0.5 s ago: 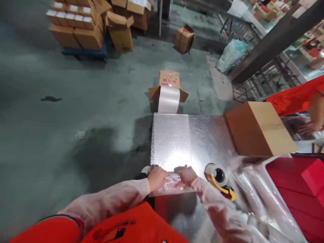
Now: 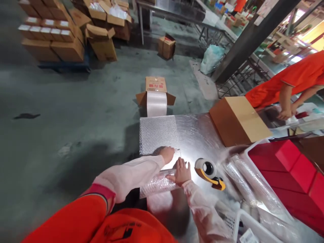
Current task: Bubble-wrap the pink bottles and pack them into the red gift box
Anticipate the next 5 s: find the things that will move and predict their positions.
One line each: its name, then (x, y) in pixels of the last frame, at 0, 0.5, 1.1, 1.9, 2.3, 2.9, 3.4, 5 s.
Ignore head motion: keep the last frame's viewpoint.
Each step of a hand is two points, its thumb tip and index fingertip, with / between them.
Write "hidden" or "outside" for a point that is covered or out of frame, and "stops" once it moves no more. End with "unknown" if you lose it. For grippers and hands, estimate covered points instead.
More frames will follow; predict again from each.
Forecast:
bubble-wrapped pink bottles: (161, 182) (159, 182) (158, 183) (162, 188) (164, 191) (169, 203) (171, 199) (182, 189)
yellow tape dispenser: (209, 173) (209, 173) (209, 173) (209, 173) (209, 173) (209, 177) (179, 192) (173, 200)
pink utility knife: (176, 151) (139, 158) (164, 145) (161, 148) stops
left hand: (173, 152)/(172, 153) (131, 162)/(132, 165) (160, 148)/(162, 146) (151, 151)/(154, 152) (166, 175)/(168, 163) (208, 182)/(215, 180) (180, 211)/(188, 191) (169, 223)/(175, 207)
right hand: (169, 172)/(177, 159) (168, 172)/(177, 160) (168, 156)/(167, 155) unknown

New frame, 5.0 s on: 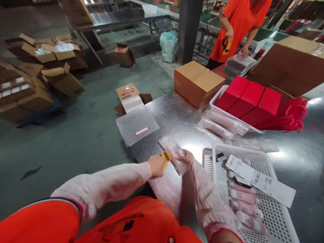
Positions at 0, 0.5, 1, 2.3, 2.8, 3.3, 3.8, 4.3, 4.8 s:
bubble-wrapped pink bottles: (174, 154) (243, 136) (278, 162) (278, 159) stops
bubble-wrapped pink bottles: hidden hidden hidden (175, 170) (132, 126) (146, 132) (167, 169) (164, 167) (160, 168)
yellow tape dispenser: (163, 161) (161, 161) (184, 141) (191, 128) stops
bubble wrap sheet: (137, 126) (137, 126) (137, 126) (137, 126) (138, 120) (139, 125) (145, 141) (147, 145) (145, 144)
left hand: (160, 172)/(165, 163) (156, 169)/(163, 157) (185, 148)/(190, 141) (167, 173)/(178, 161) (131, 132)/(132, 126) (145, 134)/(146, 129) (165, 180)/(165, 161) (161, 177)/(164, 162) (163, 184)/(165, 184)
right hand: (176, 159)/(178, 153) (249, 142)/(246, 142) (288, 157)/(285, 160) unknown

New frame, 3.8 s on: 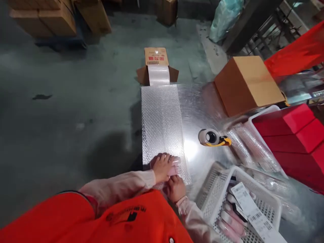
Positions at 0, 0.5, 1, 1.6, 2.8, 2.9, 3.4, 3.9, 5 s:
bubble-wrapped pink bottles: (173, 166) (171, 163) (167, 162) (161, 160) (168, 139) (168, 138) (166, 125) (168, 143) (162, 145)
bubble wrap sheet: (163, 128) (163, 134) (162, 132) (161, 121) (159, 105) (159, 105) (158, 97) (157, 105) (162, 99)
left hand: (168, 177)/(174, 158) (165, 172)/(173, 159) (165, 180)/(166, 179) (161, 149)/(159, 154) (164, 145)/(164, 135) (163, 147)/(165, 134) (162, 124)/(159, 122) (163, 147)/(160, 143) (165, 123)/(167, 123)
right hand: (167, 187)/(167, 183) (168, 183)/(167, 180) (170, 183)/(169, 182) (171, 156)/(168, 153) (171, 137)/(167, 132) (172, 135)/(168, 131) (172, 130)/(169, 123) (173, 148)/(169, 137) (177, 142)/(178, 126)

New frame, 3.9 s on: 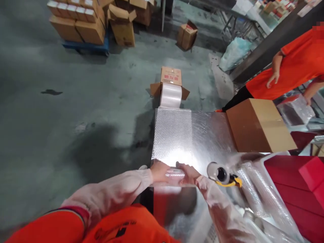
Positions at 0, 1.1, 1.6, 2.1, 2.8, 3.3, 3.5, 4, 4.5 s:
bubble-wrapped pink bottles: (175, 175) (167, 174) (169, 174) (169, 174) (169, 172) (172, 181) (171, 179) (171, 182) (173, 179)
pink utility knife: hidden (181, 148) (181, 136) (173, 146) (167, 136) (176, 140) (172, 141) stops
bubble wrap sheet: (173, 136) (175, 130) stops
left hand: (170, 183)/(167, 175) (174, 151)/(176, 151) (181, 139)/(180, 139) (174, 147)/(171, 149) (163, 137)/(166, 135) (173, 139)/(175, 138) (175, 140)/(177, 136) (182, 176)/(183, 167) (173, 192)/(180, 176)
right hand: (180, 182)/(176, 167) (183, 174)/(186, 155) (188, 175)/(187, 157) (187, 177)/(186, 160) (183, 179)/(179, 162) (188, 188)/(186, 165) (185, 174)/(185, 157) (187, 173)/(186, 165) (185, 187)/(185, 178)

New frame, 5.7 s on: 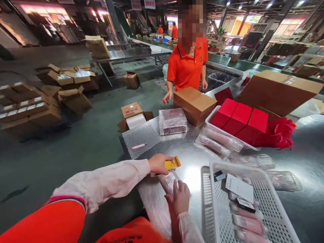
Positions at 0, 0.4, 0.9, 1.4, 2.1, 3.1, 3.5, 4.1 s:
yellow tape dispenser: (169, 165) (169, 177) (163, 184) (167, 179) (164, 185) (161, 185) stops
left hand: (169, 174)/(174, 159) (171, 187)/(174, 178) (161, 197)/(166, 179) (168, 190)/(172, 177) (161, 196)/(167, 179) (158, 196)/(164, 179) (156, 198)/(163, 180) (155, 198)/(161, 181)
right hand: (169, 194)/(173, 181) (168, 193)/(175, 182) (169, 193)/(178, 179) (170, 196)/(176, 180) (169, 198)/(181, 178) (170, 207)/(183, 184) (165, 200)/(176, 176) (165, 197)/(176, 177)

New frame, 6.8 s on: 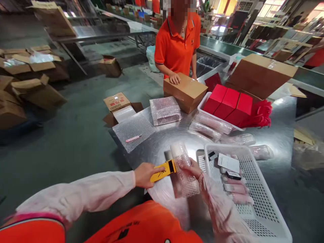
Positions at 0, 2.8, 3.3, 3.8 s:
bubble-wrapped pink bottles: (183, 169) (249, 143) hidden hidden
bunch of pink bottles: hidden (223, 188) (125, 156) (119, 138)
yellow tape dispenser: (159, 172) (169, 146) stops
left hand: (152, 183)/(164, 170) (214, 216)/(214, 171) (128, 159)/(129, 142) (121, 139)/(122, 127)

